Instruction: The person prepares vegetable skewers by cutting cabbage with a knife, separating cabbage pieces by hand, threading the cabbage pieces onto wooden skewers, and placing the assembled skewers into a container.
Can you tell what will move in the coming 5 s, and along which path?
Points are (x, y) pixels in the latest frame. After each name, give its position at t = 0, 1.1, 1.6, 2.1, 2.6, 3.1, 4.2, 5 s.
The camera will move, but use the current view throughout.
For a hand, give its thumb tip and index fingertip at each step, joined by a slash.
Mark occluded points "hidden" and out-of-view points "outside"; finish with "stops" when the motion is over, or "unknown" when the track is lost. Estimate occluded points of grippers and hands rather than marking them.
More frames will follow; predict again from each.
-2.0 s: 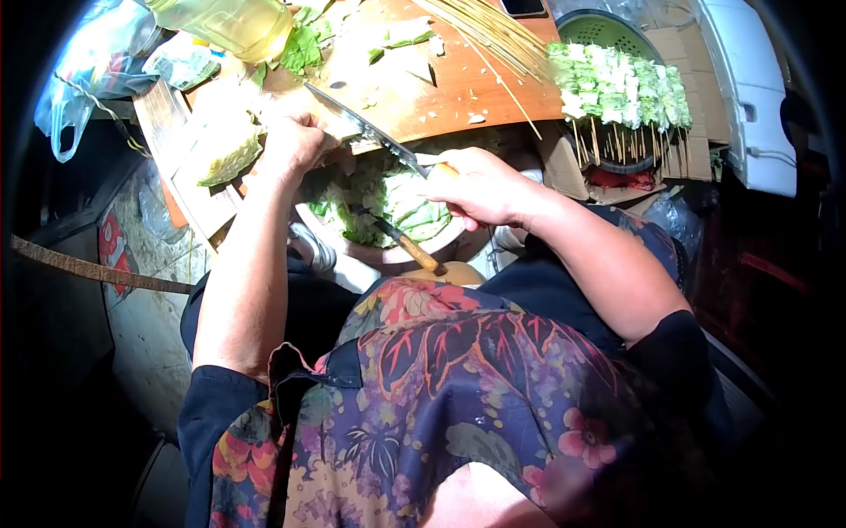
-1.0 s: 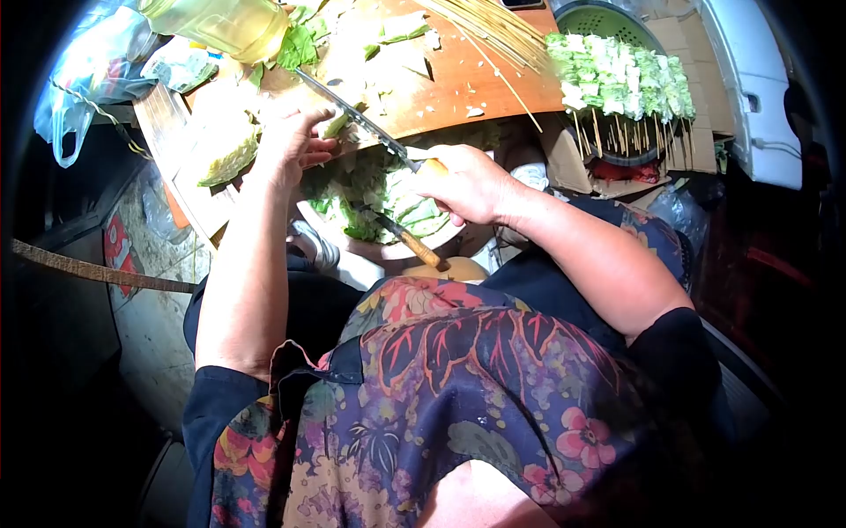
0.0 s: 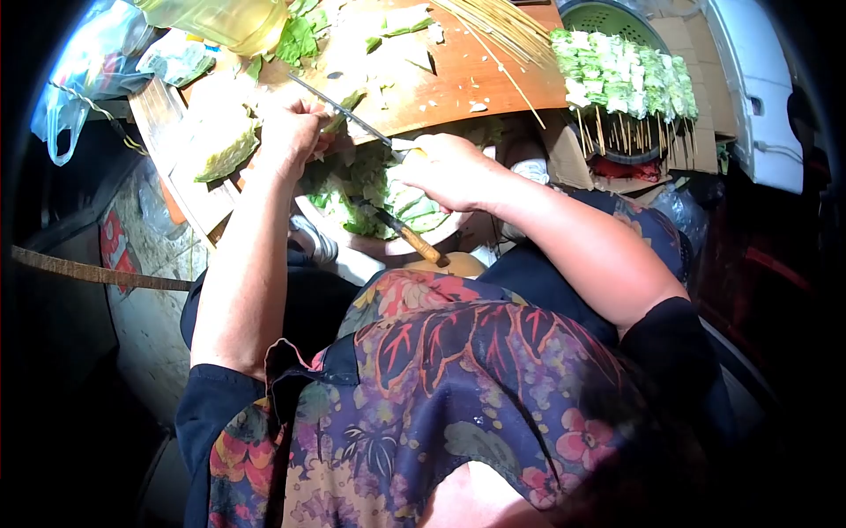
cleaver with wooden handle: (360, 123) (416, 194) stops
wooden skewer: (508, 75) (499, 55) (450, 76) (406, 119) (412, 122) (429, 96) (396, 103) (408, 103)
cut cabbage piece: (330, 121) (338, 62) (333, 60) (321, 69) (332, 62) (389, 82) (416, 126) (411, 115)
cut cabbage piece: hidden hidden hidden hidden hidden hidden (312, 59) (364, 69)
left hand: (332, 112)/(324, 114) (318, 60)/(318, 54) (318, 68)/(316, 60) (314, 66)/(306, 59) (333, 68)/(321, 53) (325, 74)/(332, 51) (313, 58)/(304, 48) (353, 88)/(345, 57)
right hand: (411, 184)/(418, 187) (504, 98)/(517, 95) (485, 119)/(495, 120) (459, 148)/(464, 151) (435, 142)/(438, 151) (444, 90)/(444, 102) (438, 144)/(441, 150) (423, 131)/(430, 141)

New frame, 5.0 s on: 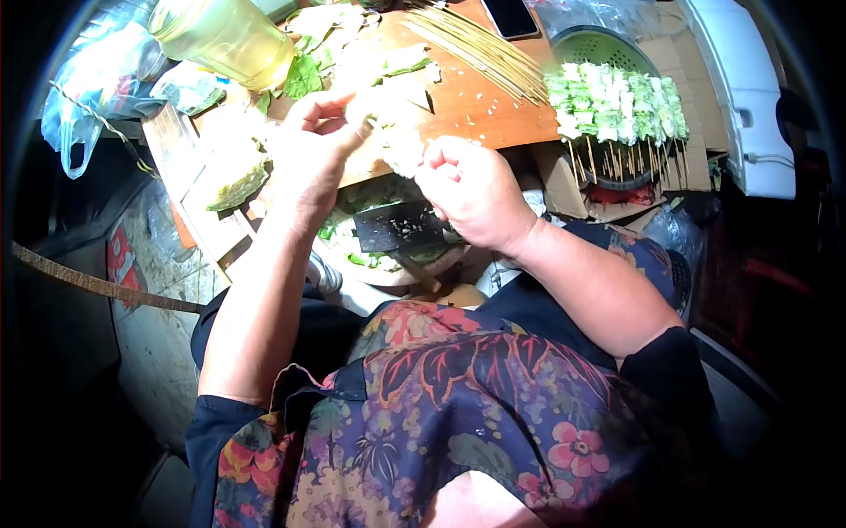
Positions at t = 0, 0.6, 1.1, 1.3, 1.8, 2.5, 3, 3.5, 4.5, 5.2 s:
wooden skewer: (403, 153) (432, 122) (482, 99) (484, 97) (449, 122) (428, 121) (461, 94) (455, 96) (418, 118) (466, 86)
cut cabbage piece: (408, 158) (441, 125) (485, 104) (487, 103) (457, 135) (433, 125) (466, 103) (462, 105) (427, 129) (471, 97)
cut cabbage piece: (366, 112) (422, 112) (474, 89) (477, 88) (446, 116) (423, 113) (456, 89) (451, 90) (416, 114) (463, 84)
cut cabbage piece: hidden hidden (410, 92) (412, 93) (374, 62) (397, 93) (443, 75) (439, 76) (402, 99) (454, 70)
cut cabbage piece: hidden hidden hidden hidden hidden hidden hidden (358, 76) (356, 52) (442, 55)
left hand: (356, 130)/(348, 100) (355, 101)/(359, 82) (409, 94)/(403, 85) (413, 100)/(407, 100) (359, 56)/(355, 58) (374, 92)/(386, 73) (337, 66)/(335, 60) (363, 77)/(359, 84) (348, 53)/(347, 42) (350, 56)/(349, 51)
right hand: (420, 173)/(426, 182) (455, 130)/(452, 140) (497, 115)/(490, 123) (500, 113)/(494, 123) (472, 144)/(470, 154) (447, 133)/(445, 143) (485, 114)/(480, 123) (478, 116)/(472, 125) (441, 142)/(442, 156) (485, 110)/(482, 117)

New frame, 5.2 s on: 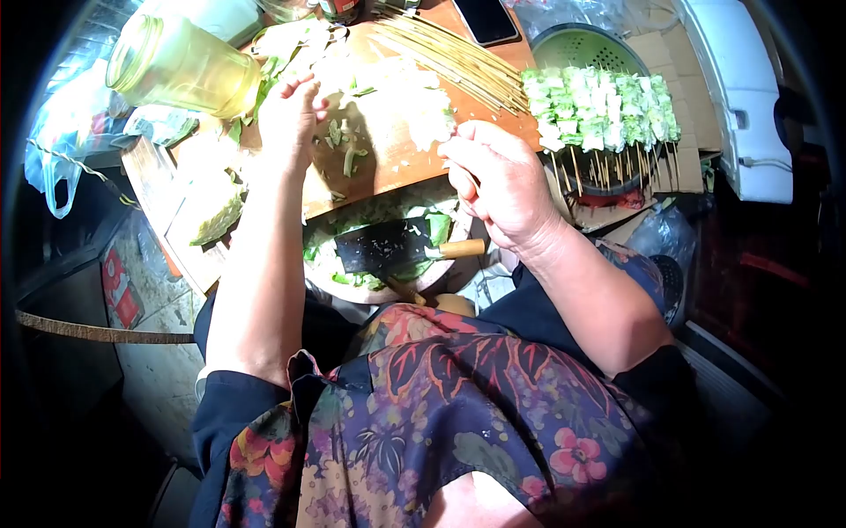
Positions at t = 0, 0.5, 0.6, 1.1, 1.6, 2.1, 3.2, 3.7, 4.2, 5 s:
wooden skewer: (428, 119) (429, 117) (432, 113) (447, 105) (444, 108) (411, 128) (395, 135) (409, 123) (466, 96) (424, 118)
cut cabbage piece: (435, 131) (434, 128) (436, 124) (451, 117) (448, 120) (420, 144) (405, 152) (419, 141) (473, 112) (436, 140)
cut cabbage piece: (426, 116) (425, 113) (428, 109) (443, 102) (441, 106) (410, 128) (395, 136) (409, 126) (464, 97) (425, 123)
cut cabbage piece: (415, 102) (416, 100) (419, 96) (436, 89) (432, 91) (398, 113) (386, 121) (400, 111) (456, 82) (414, 108)
cut cabbage piece: (400, 86) (404, 83) (407, 79) (425, 72) (420, 76) (382, 93) (374, 105) (390, 96) (447, 68) (401, 92)
cut cabbage piece: hidden hidden hidden (371, 75) (363, 79) (332, 65) (340, 70) (363, 69) (430, 46) (382, 75)
cut cabbage piece: hidden hidden hidden hidden hidden hidden hidden hidden (384, 71) (342, 51)
left hand: (314, 81)/(314, 74) (346, 80)/(335, 83) (344, 87)/(336, 87) (363, 75)/(366, 66) (350, 87)/(355, 83) (328, 70)/(328, 67) (324, 75)/(328, 59) (335, 67)/(342, 53) (378, 70)/(367, 59) (342, 57)/(336, 51)
right hand: (450, 144)/(447, 153) (449, 140)/(446, 148) (453, 134)/(448, 144) (473, 127)/(465, 139) (472, 131)/(460, 143) (437, 153)/(433, 162) (419, 165)/(416, 171) (435, 150)/(432, 159) (488, 126)/(483, 132) (452, 151)/(449, 162)

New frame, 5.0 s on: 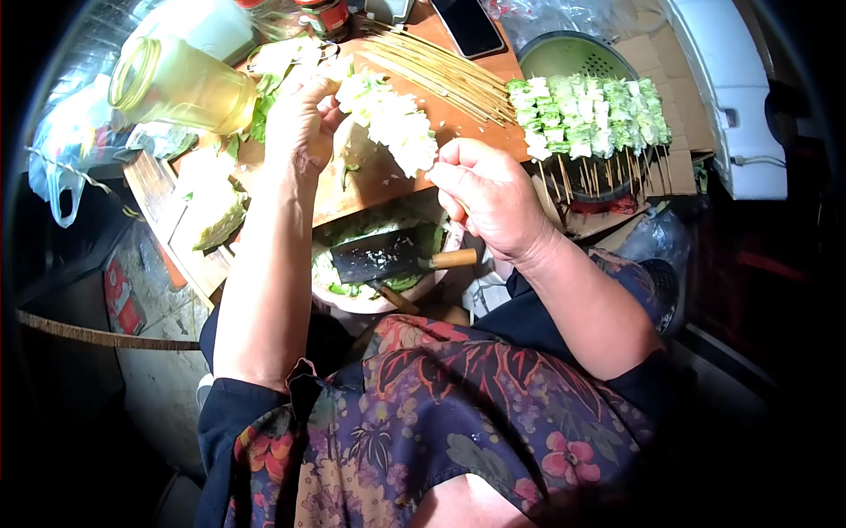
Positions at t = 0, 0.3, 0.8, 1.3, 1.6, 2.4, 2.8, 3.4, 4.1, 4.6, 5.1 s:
small knife with wooden handle: (395, 298) (395, 298) (395, 298) (395, 298) (395, 298) hidden hidden (399, 294) (382, 315) (416, 305) (375, 316)
wooden skewer: (406, 136) (382, 183) (353, 272) (354, 341) (350, 357) (355, 364) (352, 351) (330, 314) (306, 327) (302, 331) (339, 334)
cut cabbage piece: (418, 157) (398, 203) (373, 288) (379, 357) (373, 370) (368, 369) (366, 357) (347, 317) (325, 326) (319, 326) (356, 333)
cut cabbage piece: (407, 141) (386, 189) (357, 275) (363, 347) (357, 362) hidden hidden hidden hidden hidden hidden
cut cabbage piece: (397, 127) (372, 174) (340, 263) (344, 337) (340, 354) hidden hidden hidden hidden hidden hidden
cut cabbage piece: (383, 112) (356, 159) (323, 251) (325, 329) (320, 347) hidden hidden hidden hidden hidden hidden
cut cabbage piece: (365, 96) (334, 142) (298, 238) (302, 321) (299, 341) hidden hidden hidden hidden hidden hidden
cut cabbage piece: (330, 71) (294, 101) (260, 181) (272, 284) (270, 301) hidden hidden hidden hidden hidden hidden
left hand: (330, 77)/(325, 71) (293, 106)/(288, 99) (252, 186)/(241, 175) (251, 294)/(248, 276) (253, 319)/(252, 297) (269, 320)/(297, 304) (276, 316)/(305, 297) (302, 313)/(306, 308) (293, 333)/(277, 317) (280, 346)/(270, 332) (322, 338)/(310, 324)
right hand: (433, 167)/(431, 177) (417, 211)/(414, 219) (399, 302)/(400, 307) (401, 369)/(404, 373) (389, 380)/(393, 381) (400, 402)/(401, 391) (389, 381)/(392, 369) (423, 318)/(411, 308) (408, 332)/(401, 327) (435, 318)/(437, 328) (426, 357)/(427, 336)

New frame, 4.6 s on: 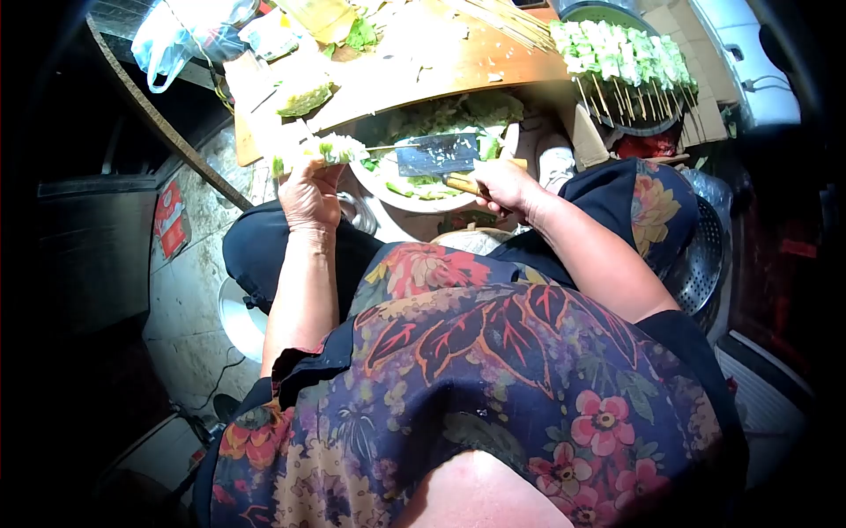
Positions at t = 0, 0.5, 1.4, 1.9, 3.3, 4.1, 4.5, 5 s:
small knife with wooden handle: (452, 181) (410, 161) (401, 175) (424, 183) (429, 160) (432, 148) (410, 169) (415, 175)
wooden skewer: (338, 150) (371, 169) (389, 168) (363, 161) (390, 173) (389, 162) (361, 159) (355, 161)
cut cabbage piece: (356, 150) (388, 173) hidden hidden (409, 181) (411, 178) hidden hidden
left hand: (313, 155)/(310, 143) (354, 164)/(347, 152) (399, 178)/(382, 158) (367, 167)/(350, 151) (374, 160)/(366, 152) (374, 166)/(372, 137) (380, 163)/(361, 143) (368, 158)/(346, 146)
right hand: (468, 179)/(469, 196) (451, 199)/(455, 171) (443, 207)/(434, 183) (456, 209)/(451, 191) (438, 194)/(447, 177) (439, 199)/(445, 188) stops

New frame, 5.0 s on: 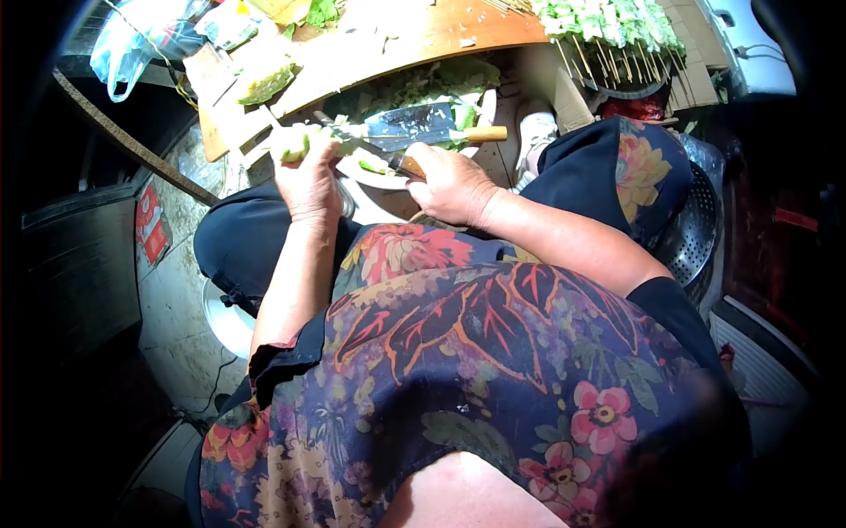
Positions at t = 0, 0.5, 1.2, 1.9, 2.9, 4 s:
small knife with wooden handle: (382, 153) (386, 154) (412, 147) hidden (410, 173) (410, 173)
wooden skewer: (317, 144) (326, 145) (322, 142) (367, 139) (691, 52) (696, 19)
cut cabbage piece: hidden hidden (341, 146) (385, 159) (693, 62) hidden
left hand: (331, 140)/(307, 130) (320, 142)/(303, 133) (305, 146)/(289, 128) (337, 131)/(327, 114) (236, 100)/(238, 90) (278, 77)/(284, 70)
right hand: (412, 182)/(414, 161) (409, 182)/(416, 163) (430, 170)/(436, 152) (410, 173)/(405, 162) (695, 85)/(692, 86) (692, 29)/(688, 26)

